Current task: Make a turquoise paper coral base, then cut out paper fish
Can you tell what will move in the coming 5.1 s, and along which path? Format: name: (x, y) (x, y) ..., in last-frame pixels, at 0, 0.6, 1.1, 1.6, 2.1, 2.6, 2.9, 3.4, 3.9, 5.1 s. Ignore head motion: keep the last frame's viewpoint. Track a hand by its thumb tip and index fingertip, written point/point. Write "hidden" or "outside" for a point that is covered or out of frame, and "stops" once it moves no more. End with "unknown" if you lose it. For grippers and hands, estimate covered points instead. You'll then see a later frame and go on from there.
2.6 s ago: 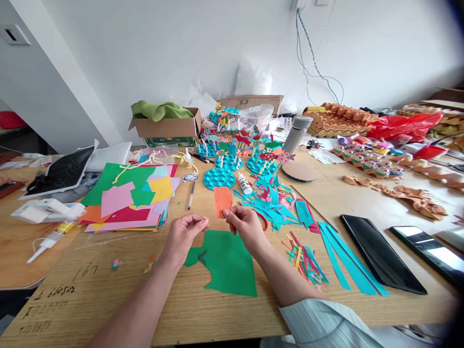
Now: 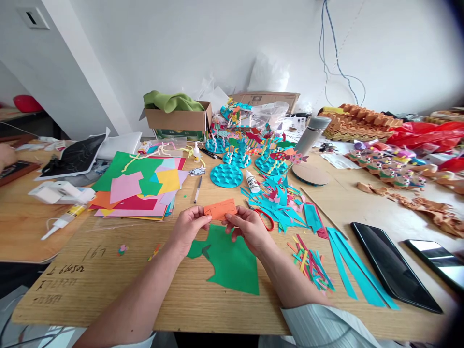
left hand: (215, 216)/(213, 216) (216, 214)/(213, 215) (215, 215)/(213, 216) (194, 196)/(205, 207) (217, 215)/(213, 216) (215, 215)/(211, 215) (203, 207)/(197, 200) (197, 205)/(195, 198) (194, 204)/(194, 200) (202, 187)/(197, 186)
right hand: (225, 214)/(228, 217) (228, 210)/(232, 215) (229, 208)/(230, 216) (230, 208)/(230, 215) (227, 210)/(228, 218) (230, 207)/(233, 214) (231, 205)/(234, 211) (235, 209)/(229, 204) (231, 212)/(221, 204) (241, 205)/(232, 201)

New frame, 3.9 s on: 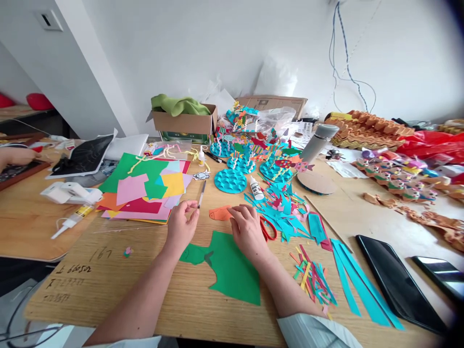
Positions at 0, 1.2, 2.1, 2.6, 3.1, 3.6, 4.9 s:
green paper sheet with cut edge: (230, 266) (230, 266) (230, 266) (231, 266) (228, 258) (229, 255) (244, 258)
left hand: (198, 210)/(199, 206) (206, 192)/(201, 190) (184, 243)/(191, 237) (198, 236)/(196, 228) (205, 241)/(199, 236) (205, 243)/(198, 243) (187, 294)/(196, 277)
right hand: (235, 219)/(225, 211) (245, 214)/(236, 209) (223, 250)/(225, 233) (223, 248)/(224, 242) (224, 241)/(226, 236) (240, 215)/(238, 218) unknown

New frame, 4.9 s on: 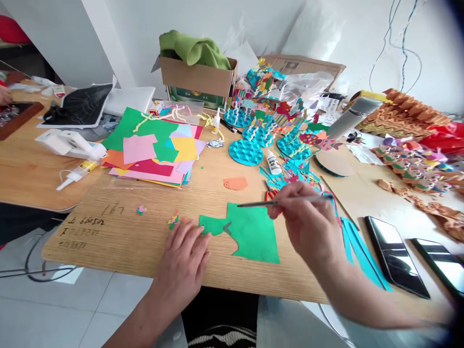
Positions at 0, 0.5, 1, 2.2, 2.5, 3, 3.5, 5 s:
left hand: (205, 252)/(213, 238) (216, 255)/(220, 235) (216, 253)/(221, 237) (221, 253)/(221, 232) stops

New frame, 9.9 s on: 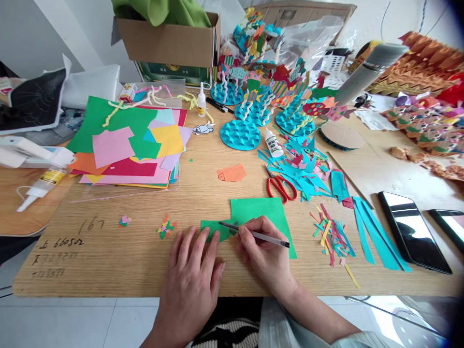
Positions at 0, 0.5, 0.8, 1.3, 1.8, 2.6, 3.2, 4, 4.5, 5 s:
translucent pen with black tip: (254, 234) (258, 234) (257, 234) (249, 235) (251, 234) (266, 237) (256, 234) stops
right hand: (240, 225)/(243, 236) (243, 224)/(246, 238) (242, 224)/(245, 238) (233, 228)/(239, 239) (236, 226)/(239, 236) (251, 226)/(255, 239) (240, 230)/(245, 236) (235, 233)/(241, 240) stops

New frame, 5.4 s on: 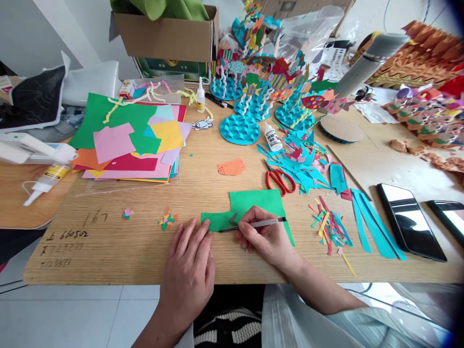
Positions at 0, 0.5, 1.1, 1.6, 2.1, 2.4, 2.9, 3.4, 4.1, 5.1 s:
translucent pen with black tip: (253, 224) (255, 224) (258, 224) (259, 223) (261, 222) (256, 224) (256, 224) (261, 218) (255, 217) (257, 216)
right hand: (236, 222)/(243, 230) (238, 221)/(245, 229) (240, 221)/(247, 228) (241, 220)/(248, 227) (243, 218)/(251, 226) (240, 219)/(247, 228) (240, 219)/(247, 228) (246, 213)/(250, 220) (240, 213)/(242, 220) (243, 212)/(246, 218)

